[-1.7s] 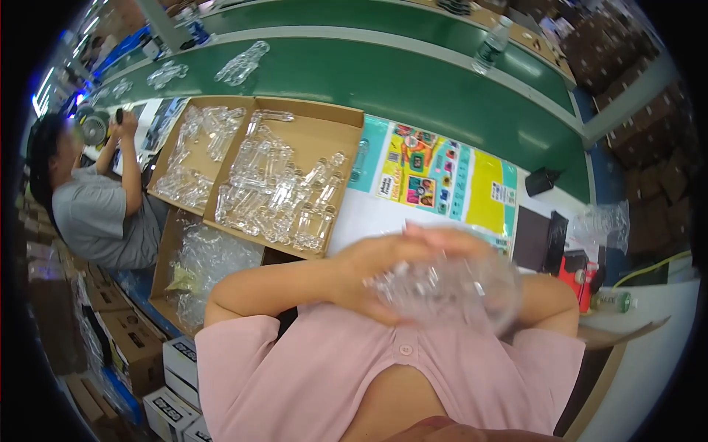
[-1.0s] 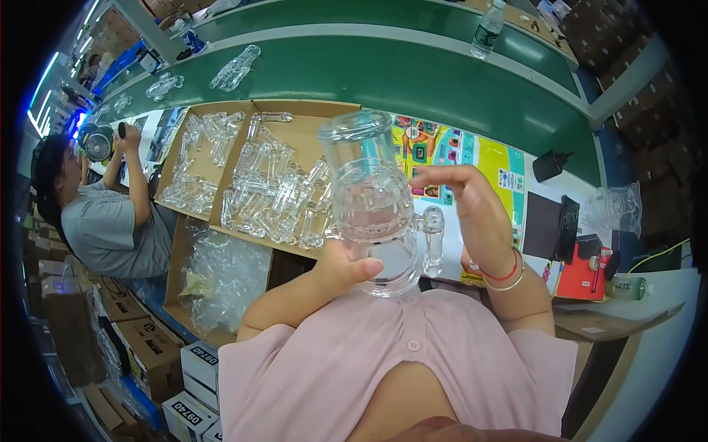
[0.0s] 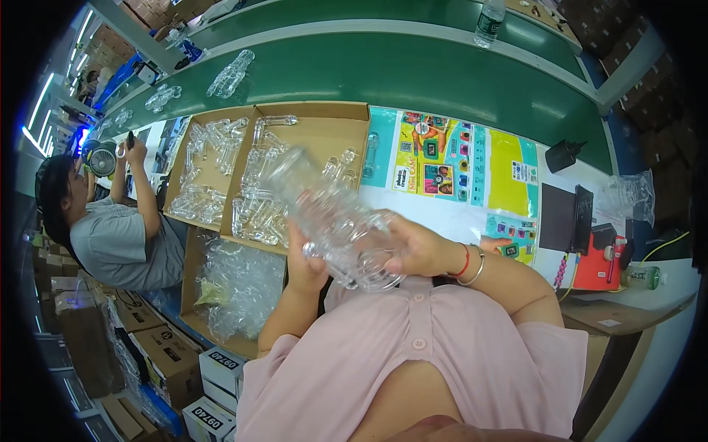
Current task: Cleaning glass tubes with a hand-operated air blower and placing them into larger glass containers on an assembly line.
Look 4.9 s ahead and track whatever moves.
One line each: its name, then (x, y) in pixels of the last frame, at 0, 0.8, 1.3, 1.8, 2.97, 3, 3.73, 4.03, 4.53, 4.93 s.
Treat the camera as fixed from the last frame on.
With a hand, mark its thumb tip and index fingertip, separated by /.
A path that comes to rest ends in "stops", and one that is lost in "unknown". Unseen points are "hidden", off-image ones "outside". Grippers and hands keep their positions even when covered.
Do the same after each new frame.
clear figurine body with arms: (335, 224) (313, 213) (325, 209) (352, 205) (382, 221) (386, 222) (421, 221) (401, 201) (407, 201) (409, 206)
small clear tube piece: (371, 154) (392, 160) (399, 152) (420, 202) (446, 243) (448, 245) (469, 259) (467, 230) (473, 227) (473, 234)
left hand: (322, 260)/(307, 195) (308, 233)/(309, 200) (319, 228)/(314, 193) (348, 240)/(337, 186) (373, 268)/(367, 194) (376, 275)/(369, 199) (418, 272)/(413, 208) (386, 211)/(396, 173) (388, 198)/(411, 174) (397, 228)/(403, 179)
right hand: (384, 260)/(363, 209) (388, 166)/(391, 150) (404, 166)/(406, 150) (439, 200)/(410, 181) (465, 149)/(398, 153) (462, 155)/(395, 162) (465, 180)/(419, 192) (505, 167)/(448, 166) (492, 169)/(444, 168) (494, 172)/(447, 172)

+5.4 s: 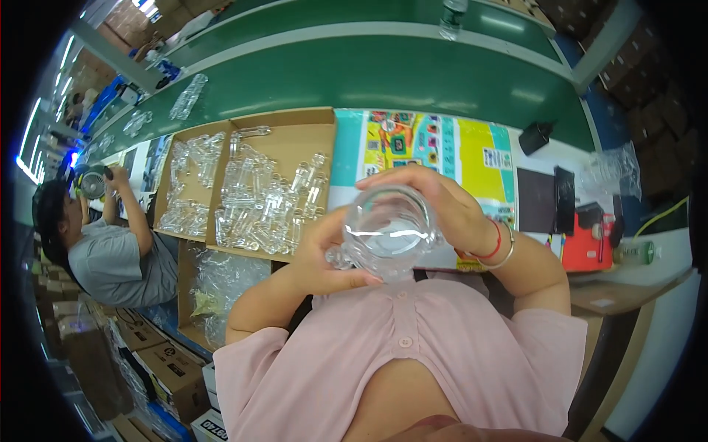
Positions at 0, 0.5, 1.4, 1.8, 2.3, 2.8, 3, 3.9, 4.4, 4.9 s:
clear figurine body with arms: (389, 230) (333, 176) (386, 74) stops
small clear tube piece: (401, 199) (378, 181) (403, 105) (411, 80) (411, 80) (411, 80) (411, 80) (411, 80) (411, 80) hidden
small clear tube piece: hidden hidden (203, 214) (194, 204) (185, 192) (300, 177) (324, 183) (312, 163) hidden hidden
black squeeze bottle with nozzle: (534, 137) (534, 137) (534, 137) (534, 137) (537, 139) (527, 139) (494, 143) (483, 133) (550, 144) (553, 148)
left hand: (370, 281)/(368, 201) (314, 179)/(324, 160) (210, 210)/(197, 206) (194, 220)/(184, 218) (193, 188)/(188, 180) (291, 161)/(292, 145) (323, 170)/(322, 145) (306, 176)/(308, 157) (268, 181)/(265, 165) (270, 174)/(263, 156)
right hand: (425, 178)/(377, 182) (387, 193)/(360, 197) (443, 101)/(448, 92) (565, 155)/(580, 155) (527, 142)/(550, 142) (522, 141)/(531, 128) (485, 151)/(491, 126) (471, 139)/(486, 122) (540, 141)/(556, 144) (564, 192)/(592, 187)

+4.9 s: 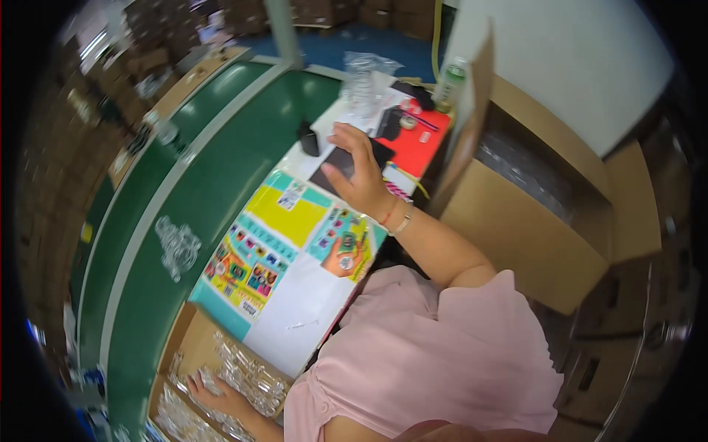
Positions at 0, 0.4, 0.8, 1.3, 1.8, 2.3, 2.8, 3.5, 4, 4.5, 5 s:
large cardboard box with flaps: (531, 199) (531, 199) (531, 199) (530, 189) (522, 188) (544, 189) stops
clear hollow figurine body: hidden hidden hidden hidden hidden (603, 201) (521, 152) (392, 38) hidden hidden (76, 206)
clear hollow figurine body: hidden hidden hidden hidden hidden (576, 179) (536, 148) (457, 94) (117, 246) (127, 323) (154, 250)
clear hollow figurine body: hidden hidden hidden hidden hidden (540, 171) (488, 156) (486, 128) (264, 219) (193, 327) (206, 294)
clear hollow figurine body: hidden hidden hidden hidden hidden (502, 160) (490, 158) (505, 145) (341, 190) (239, 310) (246, 307)
left hand: (211, 376)/(195, 371) (228, 362)/(217, 350) (266, 321)/(268, 306) (462, 235)/(474, 225) (470, 229)/(481, 218) (522, 210)/(544, 177) (513, 164)/(531, 117) (484, 37)/outside unknown
right hand: (335, 160)/(343, 131) (562, 211)/(567, 197) (574, 257)/(565, 252) (561, 240)/(560, 229) (556, 212)/(552, 221) (606, 208)/(612, 178) (495, 152)/(493, 168) (511, 130)/(502, 142) (372, 198)/(334, 159) (266, 303)/(238, 273) (234, 298)/(208, 254)

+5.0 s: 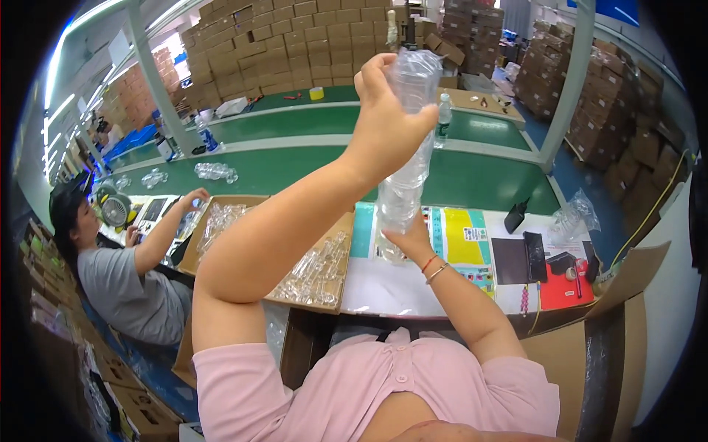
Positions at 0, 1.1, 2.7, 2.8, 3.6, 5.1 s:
clear hollow figurine body: (414, 88) (408, 78) (479, 204) stops
clear hollow figurine body: (407, 155) (403, 129) (411, 143) (413, 145) (398, 150) (442, 196)
clear hollow figurine body: (399, 204) (403, 173) (427, 181) (429, 182) (395, 201) (399, 197)
clear plastic bag: (414, 83) (407, 70) (544, 193) (543, 195) (460, 231) (467, 257)
clear plastic bag: hidden (402, 132) (408, 144) (406, 138) (326, 236) (338, 238)
left hand: (425, 105)/(384, 55) (418, 176)/(364, 96) (394, 108)/(401, 109) (386, 96)/(394, 99) (373, 204)/(371, 158) (395, 202)/(402, 169)
right hand: (386, 232)/(405, 197) (398, 80)/(413, 28) (590, 130)/(594, 122) (581, 131)/(581, 127) (402, 164)/(402, 115) (439, 201)/(443, 178)

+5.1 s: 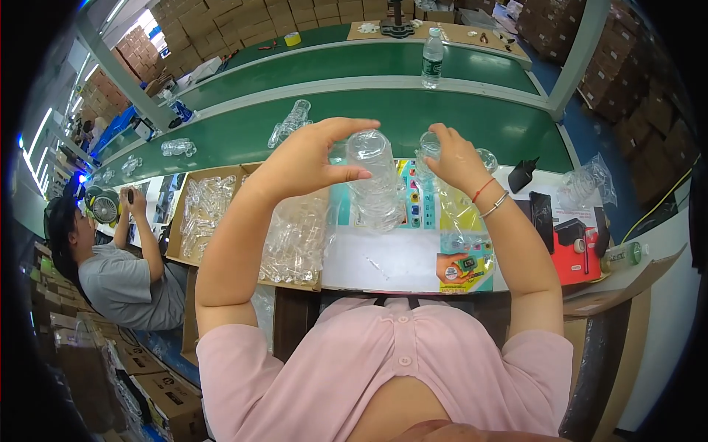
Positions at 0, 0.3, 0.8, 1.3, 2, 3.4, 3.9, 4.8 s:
clear hollow figurine body: (372, 166) (373, 161) (373, 161) (373, 161) (414, 72) (397, 150) (392, 149) (392, 168)
clear plastic bag: (465, 227) (464, 216) (458, 232) (444, 230) (473, 139) (442, 195) (431, 192) (437, 199)
clear plastic bag: (297, 227) (304, 219) (301, 188) (199, 167) (314, 241) (178, 287) hidden hidden
clear plastic bag: (372, 171) (373, 167) (357, 123) (229, 130) (343, 241) (183, 289) hidden hidden
left hand: (366, 174)/(373, 129) (367, 165)/(362, 147) (336, 89)/(323, 89) (188, 72)/(181, 71) (371, 192)/(375, 153) (157, 292)/(150, 295) (273, 338)/(275, 338) (260, 296)/(255, 291)
right hand: (430, 157)/(434, 129) (433, 151)/(436, 124) (418, 145)/(417, 121) (385, 172)/(380, 118) (467, 13)/outside (401, 173)/(402, 124) (395, 171)/(397, 122) (414, 168)/(408, 139)

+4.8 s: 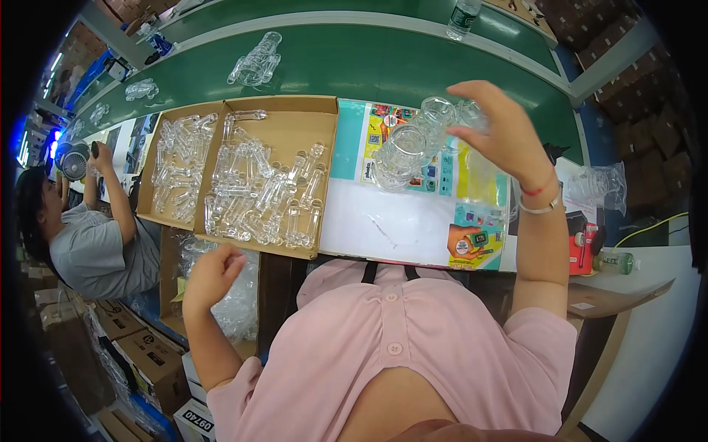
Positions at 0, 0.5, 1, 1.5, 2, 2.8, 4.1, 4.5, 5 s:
black squeeze bottle with nozzle: (553, 152) (553, 152) (553, 152) (553, 152) (553, 152) (545, 154) (420, 205) (423, 208) (462, 193)
clear hollow figurine body: (399, 156) (399, 156) (399, 156) (386, 176) (364, 165) (369, 152) stops
clear plastic bag: (481, 177) (351, 261) hidden hidden hidden hidden hidden hidden hidden
small clear tube piece: hidden hidden hidden hidden hidden hidden (210, 127) (208, 160) (380, 253)
left hand: (245, 266)/(239, 259) (328, 268)/(340, 235) (223, 282)/(207, 274) (181, 241)/(174, 234) (384, 191)/(360, 131) (308, 173)/(289, 134) (218, 131)/(211, 126) (207, 160)/(205, 143) (378, 260)/(384, 241)
right hand: (458, 133)/(458, 98) (383, 325)/(368, 316) (491, 328)/(468, 342) (395, 167)/(386, 142) (469, 122)/(471, 115) (536, 150)/(553, 154) (406, 216)/(413, 196) (408, 218)/(410, 201) (447, 214)/(463, 182)

